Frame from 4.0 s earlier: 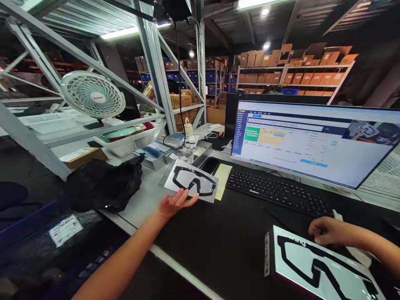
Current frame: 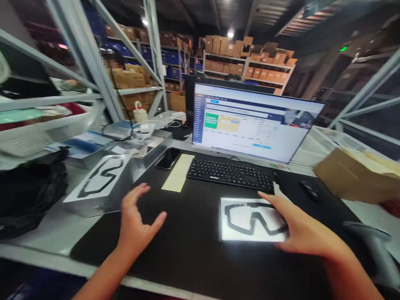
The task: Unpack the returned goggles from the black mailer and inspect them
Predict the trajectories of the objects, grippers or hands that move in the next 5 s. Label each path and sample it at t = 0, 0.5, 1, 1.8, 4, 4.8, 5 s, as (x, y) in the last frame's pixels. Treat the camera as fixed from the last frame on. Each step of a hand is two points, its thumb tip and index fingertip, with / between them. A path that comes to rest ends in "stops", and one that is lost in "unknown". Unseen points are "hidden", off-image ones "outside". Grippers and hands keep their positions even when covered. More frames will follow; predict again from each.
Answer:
silver box sleeve with goggles print: (253, 220) (226, 206) (222, 202) (212, 209) (133, 201) (133, 197) (133, 197)
silver inner box tray: hidden hidden hidden (244, 207) (232, 224) (243, 231) (238, 226)
right hand: (279, 238)/(261, 195) (242, 227)/(247, 185) (248, 201)/(238, 203) (242, 213)/(248, 211) (258, 215)/(251, 242) (276, 226)/(259, 247) unknown

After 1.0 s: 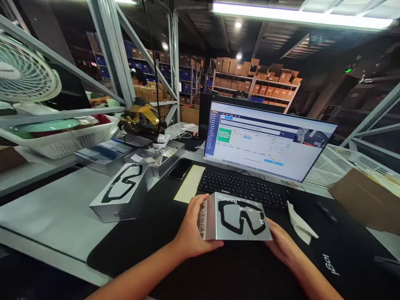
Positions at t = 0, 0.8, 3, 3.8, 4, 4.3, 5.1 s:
silver box sleeve with goggles print: (236, 218) (225, 225) (148, 210) (150, 206) stops
silver inner box tray: hidden (260, 226) (247, 243) (258, 252) (252, 247) (244, 239) (244, 265)
left hand: (222, 244)/(208, 197) (194, 253)/(195, 211) (151, 234)/(118, 223) (195, 133)/(194, 116) (209, 127)/(207, 107) (210, 141)/(210, 122) (209, 290)/(217, 256)
right hand: (263, 219)/(251, 220) (258, 232)/(262, 230) (275, 236)/(268, 266) (296, 250)/(277, 274) unknown

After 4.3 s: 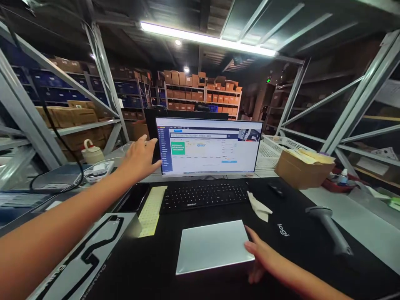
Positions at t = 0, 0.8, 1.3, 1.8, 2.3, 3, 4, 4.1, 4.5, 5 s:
silver inner box tray: (214, 248) (215, 278) (211, 271) (200, 270) (203, 267) (194, 265) (197, 222) (198, 216) (206, 208) (204, 211)
black zippered goggles case: hidden hidden hidden hidden hidden hidden (261, 226) (263, 229) (260, 240) (195, 224)
left hand: (159, 160)/(154, 140) outside/(186, 286) outside outside outside outside (172, 252)/(173, 254) (177, 244)/(177, 246) (186, 229)/(187, 228) (200, 252)/(184, 210)
right hand: (242, 237)/(245, 229) (251, 289)/(248, 229) (256, 296)/(237, 234) (234, 254)/(221, 248) (182, 282)/(185, 282) (205, 248)/(193, 230) (276, 218)/(260, 209) (280, 223)/(262, 212) (278, 234)/(257, 220) (209, 249)/(216, 207)

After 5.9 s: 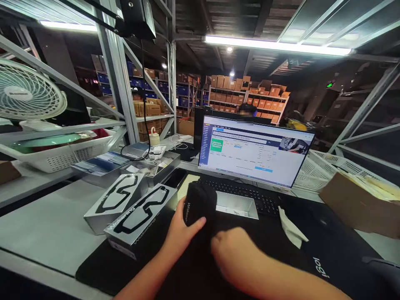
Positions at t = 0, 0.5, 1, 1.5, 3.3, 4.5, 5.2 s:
black plastic mailer with yellow tape: (299, 126) (299, 126) (253, 101) (203, 103) (82, 193) stops
black zippered goggles case: (201, 212) (188, 233) (190, 242) (190, 242) (190, 242) (191, 268) (218, 257)
goggles in grey cloth pouch: hidden (195, 234) (197, 238) (197, 238) (197, 238) (188, 248) (248, 222)
left hand: (201, 217)/(190, 198) (181, 226)/(187, 228) (179, 247)/(167, 222) (166, 220)/(152, 189) (145, 189)/(133, 160) (199, 291)/(202, 295) (219, 296)/outside
right hand: (219, 258)/(216, 254) (260, 203)/(259, 191) (254, 109)/(251, 97) (201, 115)/(201, 117) (279, 229)/(274, 221) (203, 256)/(201, 237) (261, 212)/(251, 195)

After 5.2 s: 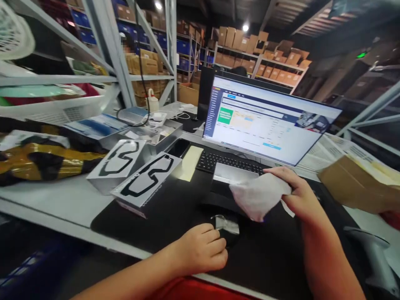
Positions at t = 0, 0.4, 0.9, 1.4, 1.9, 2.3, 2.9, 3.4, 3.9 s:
black zippered goggles case: (224, 221) (242, 225) stops
goggles in grey cloth pouch: (258, 195) (254, 179) (230, 186) (230, 194) (224, 188) (220, 193) (222, 198) (221, 196) (218, 200)
left hand: (223, 250)/(222, 255) (244, 251)/(247, 223) (225, 190)/(229, 176) (227, 194)/(235, 194) (214, 206)/(214, 178) (214, 200)/(214, 173) (213, 199)/(217, 188) (214, 201)/(212, 189) (216, 201)/(214, 190)
right hand: (271, 187)/(263, 170) (270, 177)/(270, 170) (246, 186)/(244, 181) (242, 190)/(236, 193) (247, 193)/(241, 197) (234, 208)/(231, 213) (242, 205)/(227, 196) (242, 185)/(239, 189) (234, 201)/(226, 195)

